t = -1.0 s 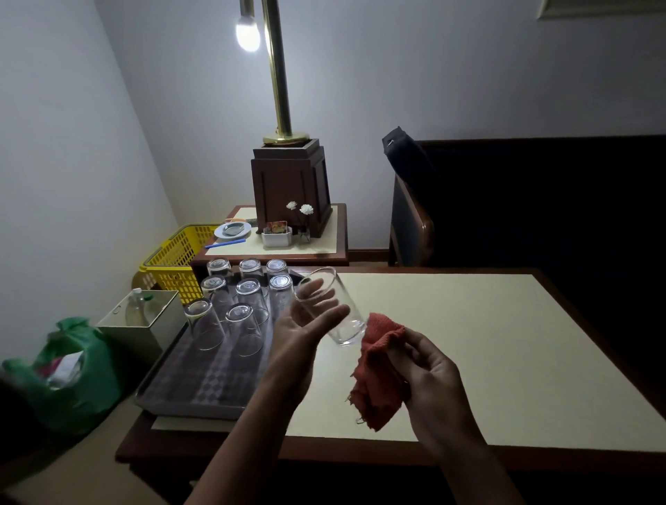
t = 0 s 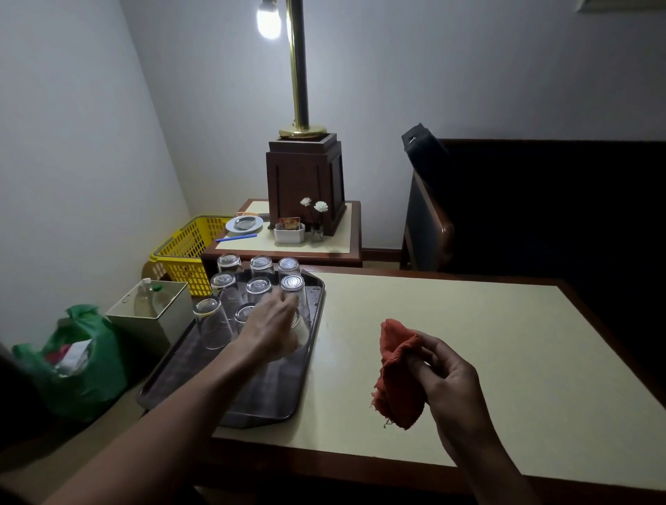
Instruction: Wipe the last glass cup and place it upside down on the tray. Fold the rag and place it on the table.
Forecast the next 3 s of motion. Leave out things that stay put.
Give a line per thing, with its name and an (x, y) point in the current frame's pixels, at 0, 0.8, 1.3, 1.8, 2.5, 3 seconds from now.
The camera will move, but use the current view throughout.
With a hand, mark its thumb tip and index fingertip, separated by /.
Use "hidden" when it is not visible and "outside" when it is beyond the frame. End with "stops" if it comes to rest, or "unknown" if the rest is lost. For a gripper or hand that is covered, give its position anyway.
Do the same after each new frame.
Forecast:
red rag: (399, 375) (405, 368) (390, 372) (377, 382) (378, 384) (375, 372)
left hand: (293, 335)/(290, 309) (289, 333)/(292, 299) (360, 331)/(370, 338) (357, 354)/(350, 347) (352, 397)/(357, 377) (361, 392)/(359, 389)
right hand: (407, 355)/(405, 334) (417, 347)/(414, 329) (417, 347)/(401, 333) (411, 357)/(400, 355) (406, 393)/(398, 370) (391, 390)/(385, 374)

